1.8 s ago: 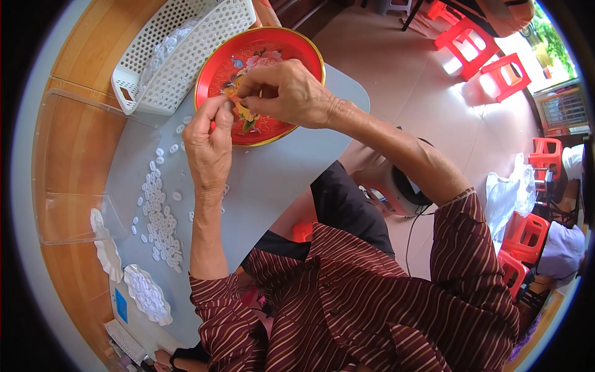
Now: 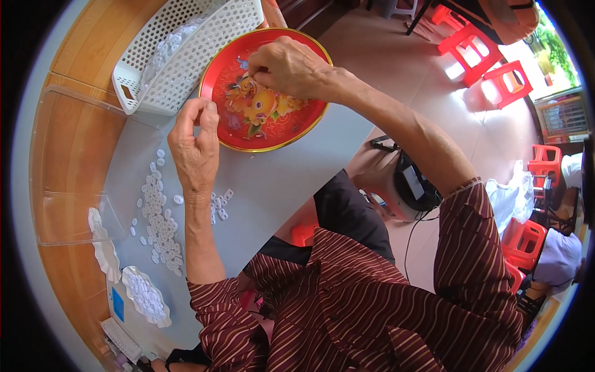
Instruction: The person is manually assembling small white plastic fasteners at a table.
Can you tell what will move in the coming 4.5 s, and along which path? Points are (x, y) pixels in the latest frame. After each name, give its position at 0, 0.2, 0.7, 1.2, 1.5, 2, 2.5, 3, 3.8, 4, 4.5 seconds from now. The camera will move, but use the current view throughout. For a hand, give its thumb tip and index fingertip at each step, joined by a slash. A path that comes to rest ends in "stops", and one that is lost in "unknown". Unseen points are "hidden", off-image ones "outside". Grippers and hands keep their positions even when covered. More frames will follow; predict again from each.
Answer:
left hand: (214, 106)/(213, 106) (214, 106)/(214, 104) (221, 104)/(221, 102) (224, 107)/(227, 104) (222, 107)/(223, 105) (223, 109)/(226, 104) (222, 108)/(223, 98) (225, 111)/(225, 105) (225, 111)/(224, 108) stops
right hand: (261, 75)/(261, 73) (250, 79)/(253, 73) (233, 95)/(229, 90) (231, 97)/(227, 100) (234, 98)/(231, 100) (238, 103)/(235, 101) (242, 106)/(235, 100) (242, 108)/(237, 103) (236, 106)/(235, 110) (237, 106)/(238, 112) (237, 114)/(234, 114)

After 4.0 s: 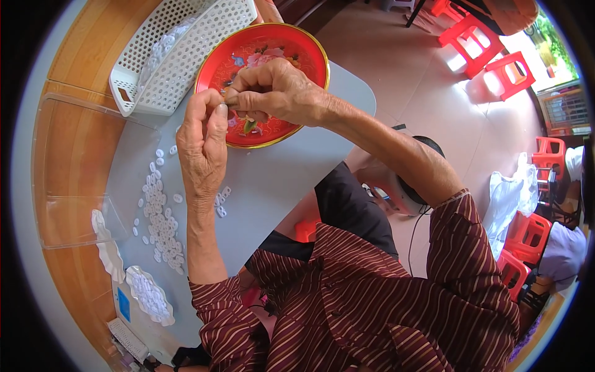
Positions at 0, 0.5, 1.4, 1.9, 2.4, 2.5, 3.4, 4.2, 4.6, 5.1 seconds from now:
left hand: (220, 106)/(220, 105) (219, 106)/(221, 108) (213, 106)/(213, 97) (199, 103)/(204, 99) (196, 102)/(203, 99) (199, 102)/(205, 99) (205, 102)/(212, 99) (206, 105)/(214, 112) (209, 110)/(213, 105) (210, 112)/(216, 114)
right hand: (231, 102)/(233, 108) (231, 109)/(230, 110) (260, 79)/(258, 73) (233, 84)/(243, 76) (231, 88)/(238, 79) (234, 86)/(236, 78) (225, 105)/(216, 96) (229, 114)/(231, 108) (229, 118)/(232, 110) (227, 116)/(233, 118)

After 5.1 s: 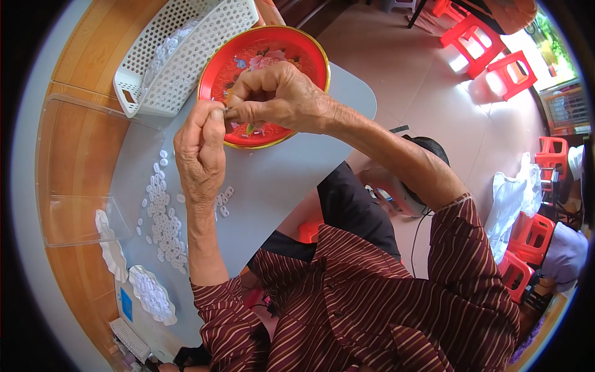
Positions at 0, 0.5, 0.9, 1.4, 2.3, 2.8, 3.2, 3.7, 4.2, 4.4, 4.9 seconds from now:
left hand: (215, 111)/(220, 113) (219, 109)/(222, 103) (217, 109)/(219, 103) (224, 110)/(223, 100) (224, 112)/(223, 102) (232, 115)/(231, 104) (222, 111)/(222, 102) stops
right hand: (231, 115)/(238, 117) (236, 108)/(237, 112) (233, 105)/(234, 99) (234, 102)/(235, 107) (238, 105)/(237, 98) (237, 92)/(253, 121) (237, 99)/(233, 97) (242, 101)/(241, 106) (247, 92)/(249, 115) (245, 91)/(240, 102) (244, 107)/(236, 103)

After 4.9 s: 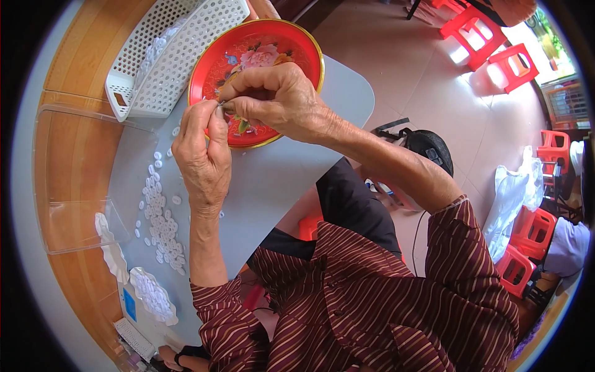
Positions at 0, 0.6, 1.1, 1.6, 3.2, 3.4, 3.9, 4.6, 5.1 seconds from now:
left hand: (215, 113)/(215, 103) (210, 111)/(215, 104) (209, 111)/(214, 113) (201, 106)/(205, 102) (195, 107)/(210, 102) (174, 105)/(195, 109) (153, 112)/(169, 114) (146, 116)/(169, 110) (180, 208)/(178, 203)
right hand: (233, 106)/(225, 102) (233, 106)/(228, 105) (233, 111)/(232, 109) (251, 74)/(246, 68) (217, 103)/(214, 97) (226, 73)/(225, 70) (215, 96)/(211, 95) (221, 191)/(230, 180) (252, 192)/(255, 183)

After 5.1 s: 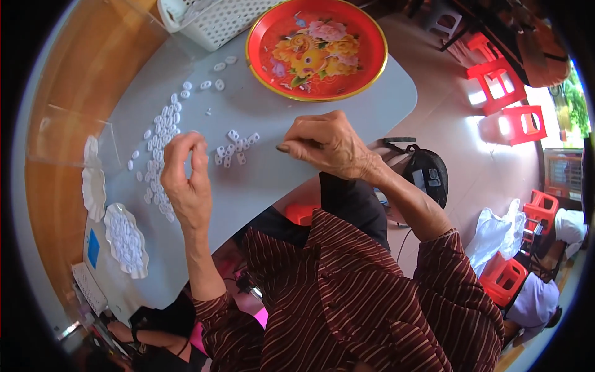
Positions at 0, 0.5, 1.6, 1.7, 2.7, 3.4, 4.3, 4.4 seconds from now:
white two-hole plastic fastener insert: (254, 139) (254, 139) (261, 132) (259, 135) (255, 141) (265, 151) (266, 155) (267, 155)
left hand: (198, 145)/(198, 139) (223, 185)/(222, 176) (246, 166)/(246, 161) (245, 165)/(245, 160) (254, 143)/(260, 138) (259, 152)/(265, 148) stops
right hand: (285, 150)/(290, 143) (292, 153)/(287, 144) (270, 135)/(267, 130) (266, 136)/(264, 131) (261, 140)/(260, 138) (274, 55)/(275, 53) (272, 136)/(270, 136) (274, 135)/(267, 133)

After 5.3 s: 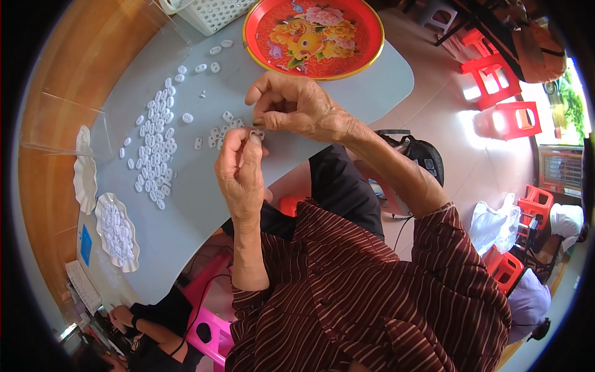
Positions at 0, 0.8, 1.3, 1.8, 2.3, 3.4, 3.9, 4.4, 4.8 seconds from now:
white two-hole plastic fastener insert: (258, 134) (264, 130) (267, 130) (264, 133) (267, 126) (264, 109) (264, 107) (263, 103) (265, 95)
white oval plastic fastener shell: hidden hidden hidden hidden hidden (243, 106) (250, 103) (251, 96) (261, 96)
left hand: (259, 133)/(264, 134) (264, 132)/(265, 134) (268, 132)/(269, 130) (269, 135)/(270, 136) (200, 118)/(198, 112) (233, 100)/(238, 99) (240, 99)/(243, 98) (243, 91)/(244, 90) (250, 93)/(252, 93)
right hand: (266, 121)/(257, 102) (264, 122)/(265, 120) (261, 124)/(268, 120) (263, 128)/(273, 123) (265, 123)/(270, 120) (266, 114)/(262, 103) (265, 114)/(259, 94) (269, 109)/(260, 87) (273, 105)/(263, 87)

